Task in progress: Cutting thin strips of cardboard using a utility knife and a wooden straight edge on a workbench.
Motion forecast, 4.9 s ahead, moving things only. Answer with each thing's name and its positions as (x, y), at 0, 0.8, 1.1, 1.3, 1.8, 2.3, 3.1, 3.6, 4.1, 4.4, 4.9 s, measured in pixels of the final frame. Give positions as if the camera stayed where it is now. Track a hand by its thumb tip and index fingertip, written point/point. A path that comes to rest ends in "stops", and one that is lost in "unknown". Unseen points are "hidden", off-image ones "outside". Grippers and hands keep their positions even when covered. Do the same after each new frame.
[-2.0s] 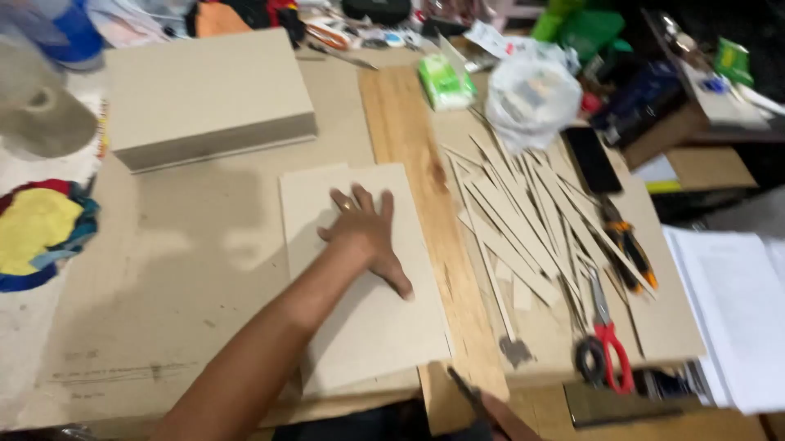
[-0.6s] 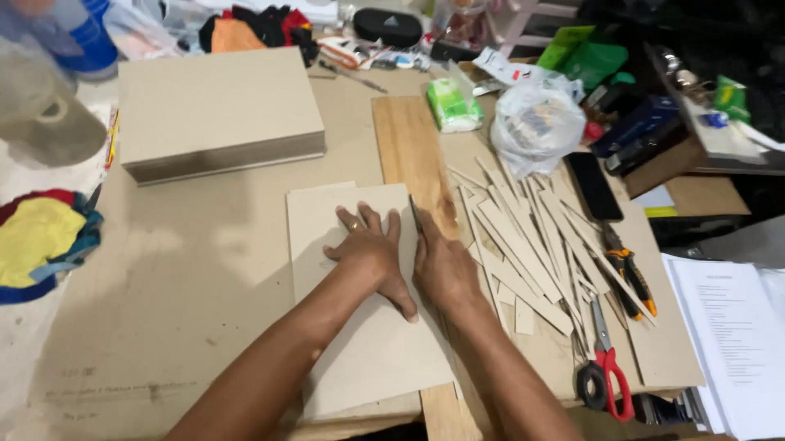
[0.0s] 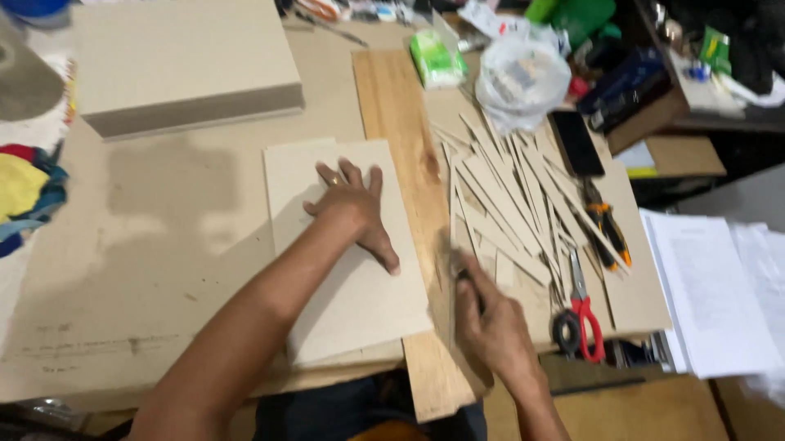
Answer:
stacked cardboard sheets marked SAMPLE E-4: (346, 249) (341, 247) (331, 257) (325, 252) outside (112, 290) (92, 231) (127, 221) (121, 229) (86, 227) (132, 218)
grey utility knife: (459, 267) (532, 286) stops
left hand: (397, 276)/(375, 165) (337, 264)/(327, 205) (328, 265)/(309, 222) (312, 264)/(295, 219) outside outside (25, 353)/outside (32, 323)/outside (104, 314)/(54, 284) (47, 316)/outside (98, 309)/outside
right hand: (462, 285)/(462, 247) (431, 324)/(438, 279) (411, 303)/(415, 275) (383, 292)/(384, 266) (145, 242)/(132, 217) (234, 271)/(233, 255) (257, 266)/(244, 251) (278, 246)/(264, 226) (215, 281)/(237, 282) (196, 283)/(218, 294) (246, 274)/(279, 280)

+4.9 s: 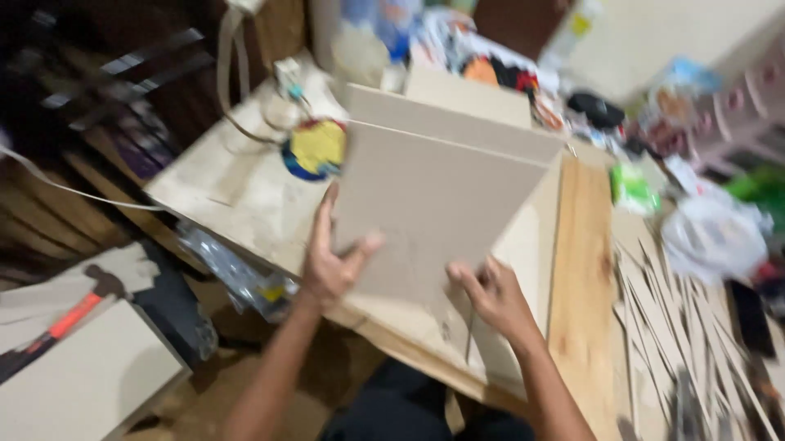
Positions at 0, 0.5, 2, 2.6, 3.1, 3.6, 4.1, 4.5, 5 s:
stacked cardboard sheets marked SAMPLE E-4: (429, 196) (450, 257) (414, 181) (430, 179) (459, 235) (472, 248) (506, 240) (504, 243) (485, 248)
left hand: (376, 240)/(332, 183) (393, 286)/(359, 239) (365, 215)/(323, 169) (378, 208)/(337, 152) (422, 225)/(388, 176) (435, 236)/(404, 189) (467, 247)/(437, 189) (457, 247)/(428, 195) (446, 245)/(418, 199)
right hand: (460, 269)/(475, 286) (472, 304)/(512, 317) (448, 243)/(455, 254) (458, 244)/(464, 253) (499, 264)/(500, 261) (511, 278)/(511, 272) (542, 274)/(543, 266) (543, 283)/(549, 272) (529, 288)/(535, 285)

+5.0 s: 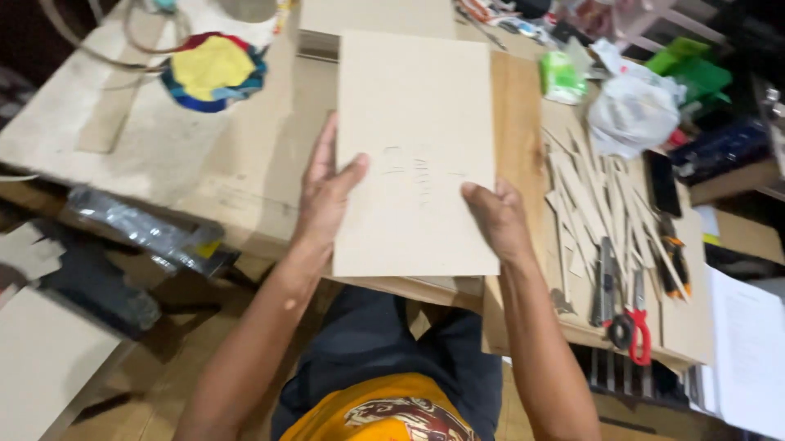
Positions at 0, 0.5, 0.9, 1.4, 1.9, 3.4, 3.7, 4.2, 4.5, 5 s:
stacked cardboard sheets marked SAMPLE E-4: (416, 157) (417, 162) (407, 119) (372, 50) (368, 77) (436, 131) (489, 164) (490, 187) (491, 181) (483, 141)
left hand: (369, 156)/(332, 111) (365, 159)/(332, 123) (353, 153)/(332, 104) (306, 109)/(286, 71) (317, 115)/(299, 98) (379, 141)/(356, 83) (394, 225)/(403, 150) (418, 217)/(423, 159) (407, 194)/(411, 150) (356, 164)/(352, 127)
right hand: (466, 192)/(473, 189) (455, 182)/(459, 175) (449, 185)/(452, 174) (403, 145)/(396, 134) (417, 160)/(425, 161) (482, 181)/(478, 173) (524, 213)/(510, 192) (520, 226)/(503, 210) (520, 223)/(498, 201) (511, 185)/(506, 185)

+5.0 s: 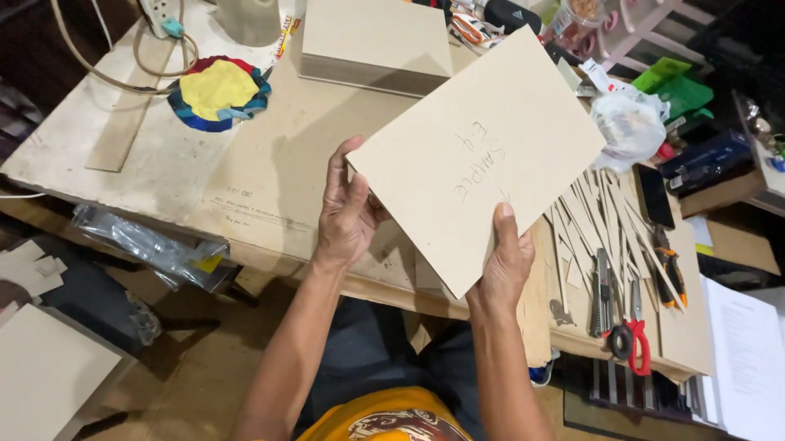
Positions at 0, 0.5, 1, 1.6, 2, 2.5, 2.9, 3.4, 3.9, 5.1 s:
stacked cardboard sheets marked SAMPLE E-4: (478, 157) (452, 218) (423, 237) (437, 225) (436, 222) (438, 214) stops
grey utility knife: (601, 294) (601, 294) (601, 294) (601, 294) (601, 294) (599, 279) (605, 274) (575, 285) (622, 308) (558, 245)
red-handled scissors: (638, 331) (638, 331) (638, 331) (638, 331) (638, 331) (638, 331) (638, 331) (578, 358) (606, 358) (694, 312)
black tape roll: (619, 342) (619, 342) (619, 342) (619, 342) (619, 342) (600, 339) (585, 336) (566, 333) (591, 337) (684, 325)
left hand: (356, 179)/(352, 144) (406, 195)/(392, 154) (421, 198)/(427, 172) (431, 185)/(435, 169) (426, 182)/(450, 155) (485, 240)/(480, 190) (487, 249)/(484, 191) (488, 251)/(487, 187) (484, 243)/(485, 190) (489, 251)/(487, 188)
right hand: (505, 199)/(500, 198) (464, 273)/(456, 275) (391, 316)/(387, 303) (457, 278)/(455, 251) (447, 257)/(448, 240) (583, 294)/(602, 289) (593, 281)/(620, 273) (562, 290)/(585, 289) (609, 320)/(648, 308) (558, 259)/(561, 242)

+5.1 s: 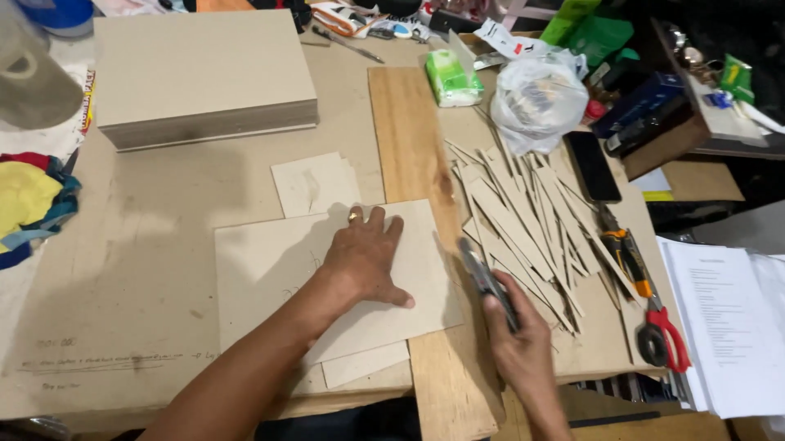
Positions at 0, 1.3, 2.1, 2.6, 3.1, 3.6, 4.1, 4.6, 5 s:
grey utility knife: (487, 284) (430, 250) (463, 366) (469, 285) (428, 229) (427, 231) (463, 356) (489, 330) (432, 232)
left hand: (411, 308)/(396, 224) (417, 327)/(401, 220) (419, 327)/(400, 221) (425, 328)/(401, 218) (410, 322)/(400, 227) (410, 326)/(401, 229) (420, 327)/(402, 220) (422, 327)/(401, 221) (413, 327)/(400, 228)
right hand: (490, 304)/(493, 273) (441, 278)/(444, 244) (465, 419)/(468, 371) (467, 321)/(470, 284) (436, 254)/(434, 226) (427, 254)/(425, 224) (469, 400)/(470, 352) (489, 369)/(493, 325) (437, 255)/(435, 226)

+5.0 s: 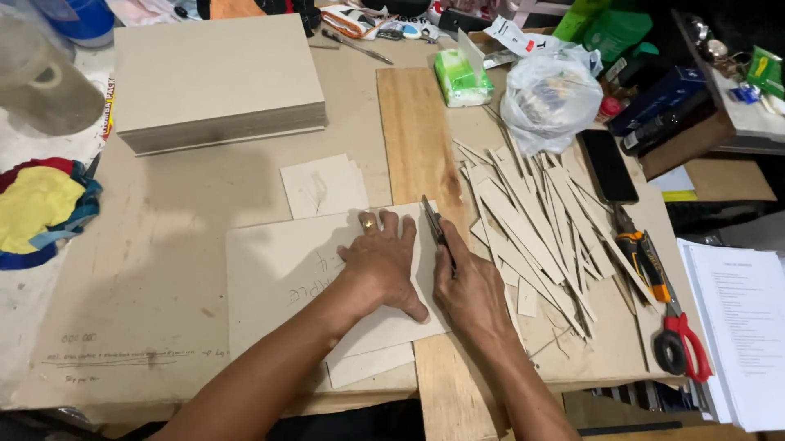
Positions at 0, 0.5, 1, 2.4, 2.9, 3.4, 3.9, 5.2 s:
grey utility knife: (435, 229) (430, 227) (463, 338) (434, 230) (436, 242) (467, 370) (495, 289) (437, 256)
narrow cardboard strip: hidden hidden hidden hidden hidden (447, 265) (467, 246) (487, 245)
right hand: (443, 252)/(442, 223) (436, 244)/(434, 217) (472, 377)/(471, 331) (442, 254)/(440, 226) (442, 263)/(438, 232) (478, 424)/(474, 368) (495, 327)/(498, 285) (442, 275)/(440, 247)

